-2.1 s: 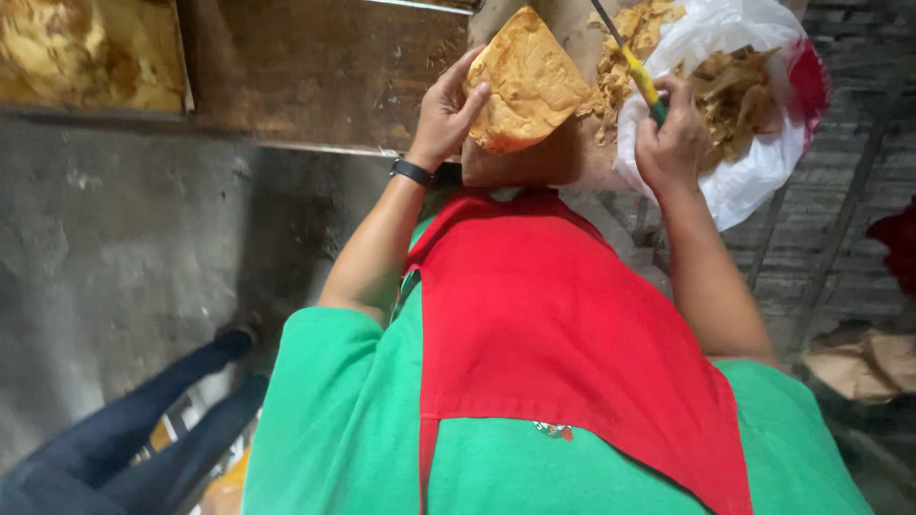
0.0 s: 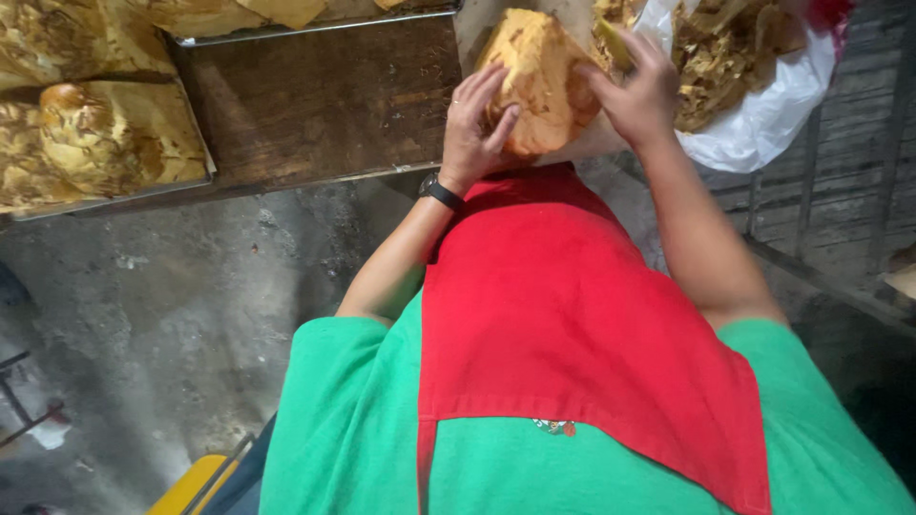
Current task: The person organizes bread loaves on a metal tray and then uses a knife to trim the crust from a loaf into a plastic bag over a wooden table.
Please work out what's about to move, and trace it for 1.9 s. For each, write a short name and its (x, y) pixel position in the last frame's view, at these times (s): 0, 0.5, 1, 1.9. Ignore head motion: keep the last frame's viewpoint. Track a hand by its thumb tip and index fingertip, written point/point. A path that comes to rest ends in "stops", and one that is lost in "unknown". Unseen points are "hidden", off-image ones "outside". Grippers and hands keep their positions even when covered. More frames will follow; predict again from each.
golden bread loaf: (538, 82) (526, 66) (528, 50) (525, 48)
knife with yellow and green handle: (613, 40) (594, 60) (577, 78) (665, 102)
left hand: (515, 109)/(504, 68) (538, 142)/(515, 76) (528, 96)/(493, 28) (528, 116)/(492, 43)
right hand: (584, 73)/(614, 36) (644, 11)/(664, 1) (617, 110)/(632, 97) (670, 129)/(673, 129)

